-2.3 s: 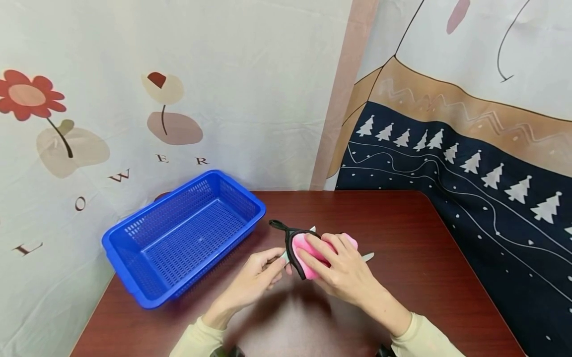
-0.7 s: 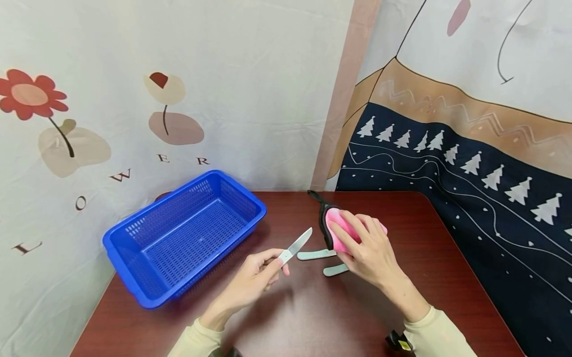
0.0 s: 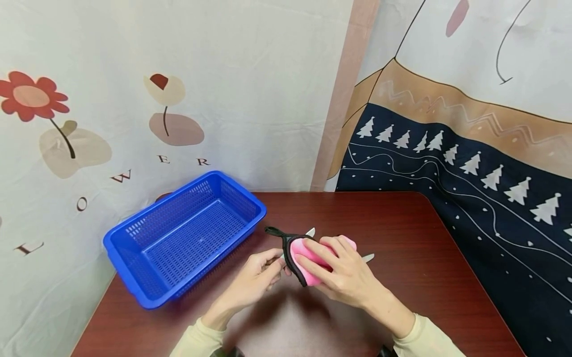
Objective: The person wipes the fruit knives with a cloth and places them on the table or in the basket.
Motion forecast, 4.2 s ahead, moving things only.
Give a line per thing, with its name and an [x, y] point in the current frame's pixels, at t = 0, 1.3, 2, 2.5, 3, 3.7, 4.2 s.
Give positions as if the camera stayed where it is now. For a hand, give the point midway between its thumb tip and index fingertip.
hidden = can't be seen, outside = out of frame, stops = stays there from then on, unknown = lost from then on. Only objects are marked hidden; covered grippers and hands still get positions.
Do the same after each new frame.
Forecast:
pink cloth with black trim: [314, 258] [331, 240] [351, 227] [329, 244] [313, 259] [323, 247] [334, 239]
right hand: [295, 266] [310, 247] [330, 231] [309, 253] [293, 267] [302, 254] [313, 246]

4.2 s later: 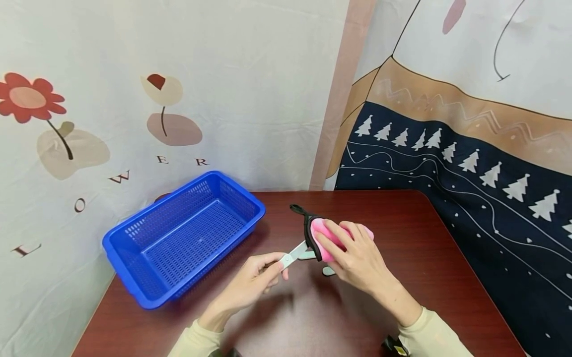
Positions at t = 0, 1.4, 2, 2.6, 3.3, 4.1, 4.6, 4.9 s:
pink cloth with black trim: [333, 238] [350, 236] [361, 238] [367, 240] [368, 240] [375, 241] [386, 244] [392, 244]
mint-handled fruit knife: [288, 259] [249, 245] [205, 230] [191, 218] [213, 248] stops
left hand: [279, 271] [239, 250] [195, 232] [180, 219] [177, 211] [223, 204] [285, 224] [303, 235]
right hand: [311, 245] [332, 242] [346, 244] [352, 245] [352, 244] [359, 245] [372, 246] [378, 247]

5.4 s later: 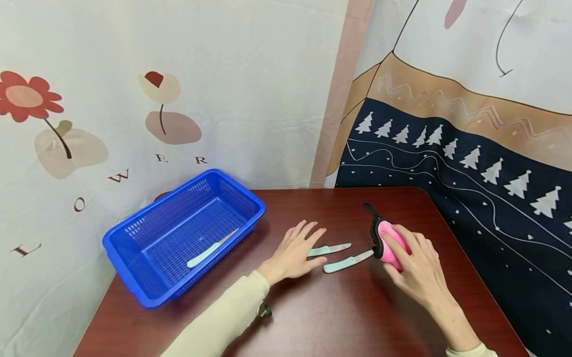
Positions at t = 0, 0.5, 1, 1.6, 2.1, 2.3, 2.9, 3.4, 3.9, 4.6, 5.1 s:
pink cloth with black trim: [392, 244] [391, 245] [390, 245] [392, 246] [377, 242] [366, 239] [329, 244] [322, 247] [331, 241] [353, 228] [344, 232]
mint-handled fruit knife: [324, 250] [324, 250] [325, 250] [323, 251] [306, 241] [298, 236] [293, 238] [290, 244] [292, 244] [285, 244] [286, 244]
left hand: [318, 244] [320, 250] [319, 253] [312, 253] [296, 242] [287, 239] [283, 240] [286, 243] [284, 245] [278, 247] [278, 247]
right hand: [379, 247] [377, 248] [377, 250] [378, 250] [363, 246] [351, 244] [309, 251] [302, 256] [311, 249] [335, 235] [326, 239]

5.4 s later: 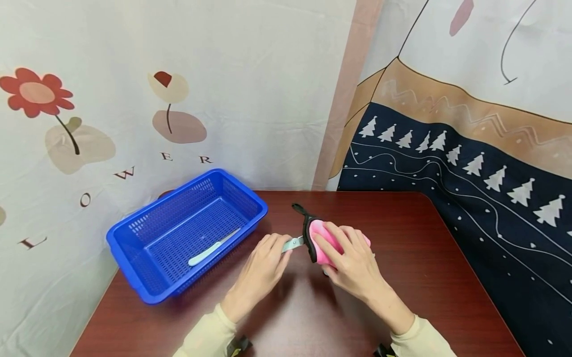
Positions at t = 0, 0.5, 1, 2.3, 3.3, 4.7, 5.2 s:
pink cloth with black trim: [331, 241] [319, 250] [327, 244] [355, 228] [317, 251] [348, 229] [339, 234]
right hand: [311, 248] [297, 258] [305, 251] [336, 232] [296, 260] [329, 234] [320, 240]

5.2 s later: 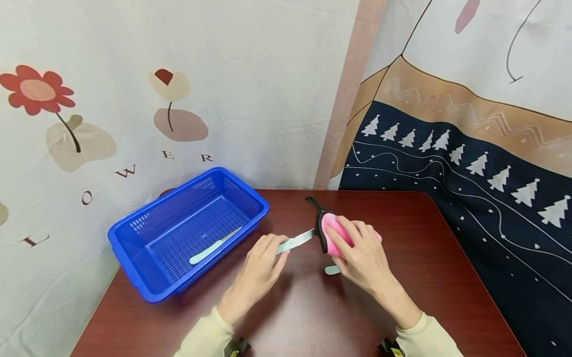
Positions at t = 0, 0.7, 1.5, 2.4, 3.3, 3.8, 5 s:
pink cloth with black trim: [341, 234] [318, 249] [340, 234] [327, 244] [325, 244] [339, 234] [312, 253]
right hand: [322, 239] [296, 256] [320, 240] [306, 249] [304, 250] [320, 239] [291, 261]

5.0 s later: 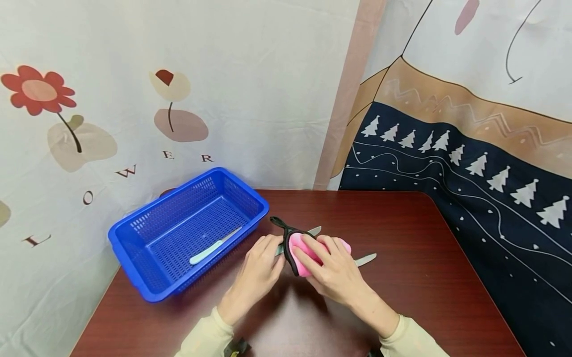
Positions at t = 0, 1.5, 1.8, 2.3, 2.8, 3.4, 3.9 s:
pink cloth with black trim: [312, 253] [348, 230] [348, 232] [337, 238] [315, 255] [322, 248] [338, 235]
mint-handled fruit knife: [281, 249] [285, 244] [285, 244] [292, 249] [287, 257] [293, 255] [292, 251]
left hand: [275, 248] [276, 247] [277, 247] [285, 252] stops
right hand: [291, 261] [331, 235] [331, 234] [319, 243] [298, 263] [303, 253] [317, 240]

